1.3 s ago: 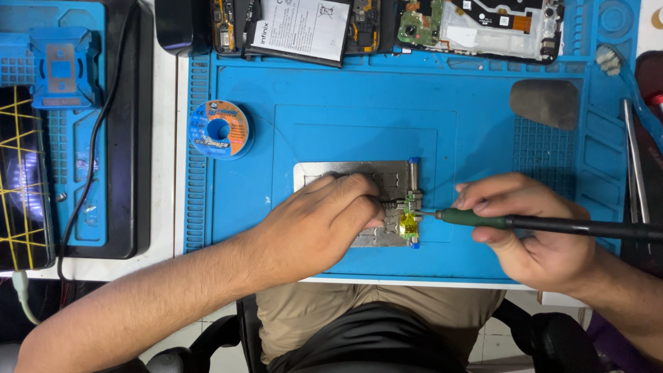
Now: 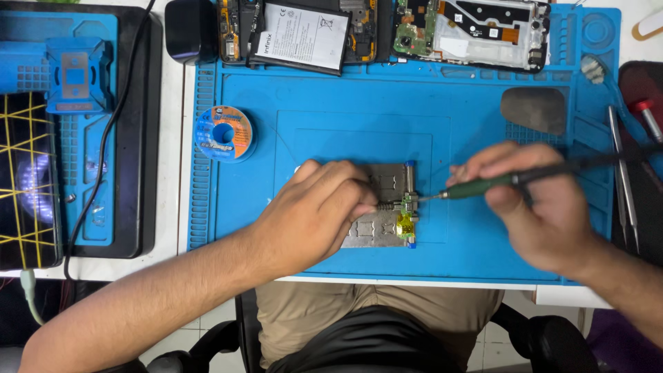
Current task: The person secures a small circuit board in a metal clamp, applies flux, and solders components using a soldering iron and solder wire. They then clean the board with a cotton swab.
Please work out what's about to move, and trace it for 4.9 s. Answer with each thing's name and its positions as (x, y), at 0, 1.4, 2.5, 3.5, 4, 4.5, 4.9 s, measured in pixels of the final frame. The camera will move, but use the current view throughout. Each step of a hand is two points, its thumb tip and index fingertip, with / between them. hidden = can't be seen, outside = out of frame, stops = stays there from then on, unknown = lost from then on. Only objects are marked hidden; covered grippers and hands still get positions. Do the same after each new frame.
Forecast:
soldering iron with green grip: (539, 173) (531, 174) (530, 172) (528, 176) stops
right hand: (491, 197)/(488, 175) (464, 201)/(466, 176) (463, 201)/(463, 178) (462, 202)/(462, 180) (469, 202)/(469, 179) (461, 203)/(462, 178) (463, 202)/(463, 179)

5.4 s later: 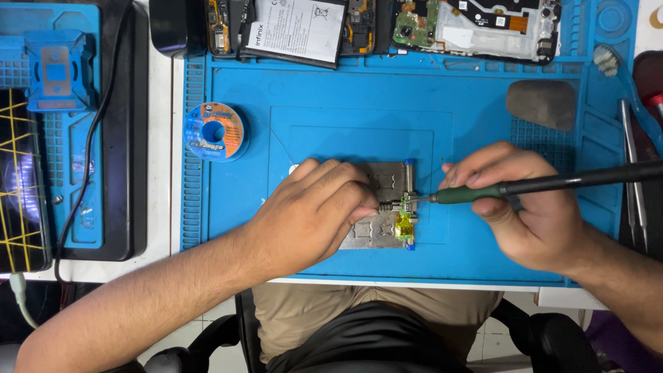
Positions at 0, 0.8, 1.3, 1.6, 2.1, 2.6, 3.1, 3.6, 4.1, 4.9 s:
soldering iron with green grip: (541, 183) (540, 188) (542, 191) (539, 190) (546, 218) (538, 231) (535, 240) (532, 238) (531, 236) hidden
metal clamp with small circuit board: (357, 205) (357, 205) (357, 205) (357, 205) (357, 205) (357, 205) (357, 205) (357, 205) (357, 205) (372, 193)
left hand: (362, 215)/(362, 206) (365, 214)/(362, 208) (366, 216)/(363, 208) (367, 215)/(364, 209) (371, 219)/(364, 208) (371, 224)/(364, 214) (374, 222)/(363, 213) (375, 225)/(366, 214) (375, 224)/(367, 214) (367, 206)/(360, 189)
right hand: (473, 209)/(474, 183) (471, 211)/(473, 186) (476, 212)/(478, 186) (470, 210)/(471, 187) (486, 229)/(494, 197) (470, 244)/(480, 212) (466, 246)/(475, 214) (471, 248)/(476, 215) (472, 246)/(475, 213) (655, 135)/outside

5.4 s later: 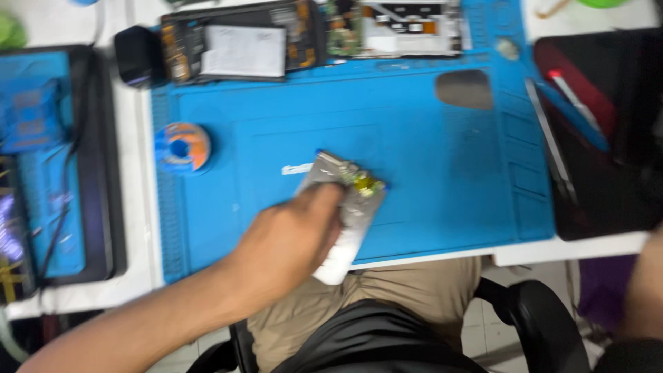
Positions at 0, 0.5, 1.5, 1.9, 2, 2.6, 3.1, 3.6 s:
metal clamp with small circuit board: (338, 216) (356, 240) (370, 252) (373, 256) (372, 255) (364, 241) stops
left hand: (334, 225)/(332, 199) (324, 308)/(355, 271) (353, 319)/(358, 307) (354, 316)/(359, 312) (354, 314)/(358, 310) (324, 265)/(322, 245) (320, 258)/(308, 247) (314, 261)/(299, 247)
right hand: (558, 97)/(568, 78) (514, 157)/(523, 132) (410, 244)/(422, 229) (404, 241)/(421, 229) (404, 240)/(422, 229) (405, 242)/(422, 232) (402, 242)/(419, 231) (414, 241)/(432, 225)

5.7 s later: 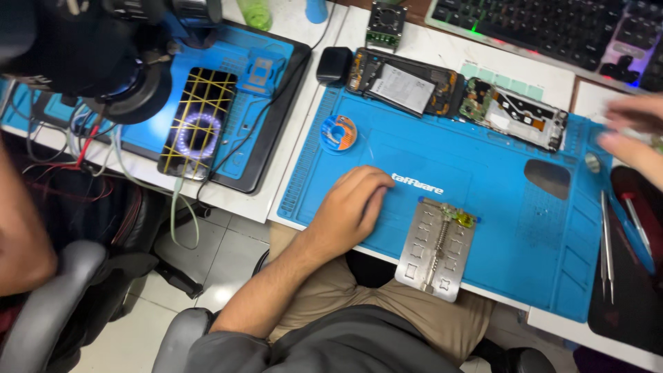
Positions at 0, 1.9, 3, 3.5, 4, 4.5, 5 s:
blue plastic bottle: (316, 10) outside hidden hidden hidden outside outside
black stereo microscope: (93, 50) (93, 50) (93, 50) (93, 50) (93, 50) (127, 45) (218, 24)
left hand: (383, 191)/(389, 183) (322, 149)/(323, 141) unknown
right hand: (597, 135)/(605, 111) outside outside unknown

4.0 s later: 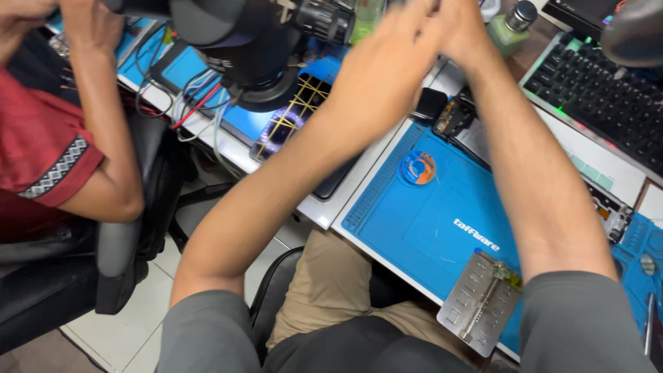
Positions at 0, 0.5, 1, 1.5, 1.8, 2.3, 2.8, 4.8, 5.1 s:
black stereo microscope: (238, 41) (272, 45) (363, 51) (357, 45) (347, 36) (344, 61) stops
white tape dispenser: hidden hidden (214, 50) (214, 50) (214, 50) (208, 20) (171, 31) (253, 65) hidden
left hand: (418, 56)/(443, 18) (269, 86)/(163, 48) (384, 126)/(383, 84) (356, 116)/(375, 99) (343, 106)/(349, 101) (203, 47)/(182, 13) (172, 56)/(143, 28) unknown
right hand: (415, 8)/(424, 2) (510, 131)/(528, 79) (519, 257)/(537, 212) (526, 282)/(544, 258) (537, 269)/(552, 253) (552, 255)/(561, 248) (553, 254)/(561, 248) (534, 311)/(543, 286) (480, 360)/(508, 326)

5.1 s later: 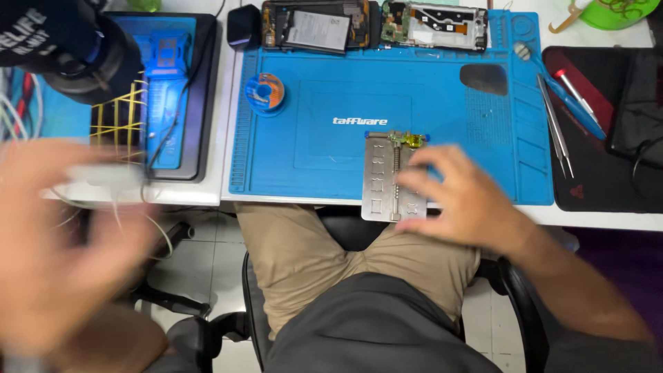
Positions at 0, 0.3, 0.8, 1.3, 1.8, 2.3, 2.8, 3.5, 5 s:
black stereo microscope: (52, 36) (52, 36) (52, 36) (52, 36) (52, 36) (52, 36) outside outside outside
small round white tin: hidden (366, 147) (350, 136) (401, 58) (400, 57) (402, 47) (410, 63) (417, 64) (420, 55)
right hand: (399, 216)/(401, 172) (395, 220)/(400, 194) (425, 172)/(426, 133) (398, 66)/(406, 40) (396, 59)/(401, 48) (409, 40)/(416, 34) (404, 70)/(407, 60) (427, 53)/(414, 61) (430, 38)/(425, 60)

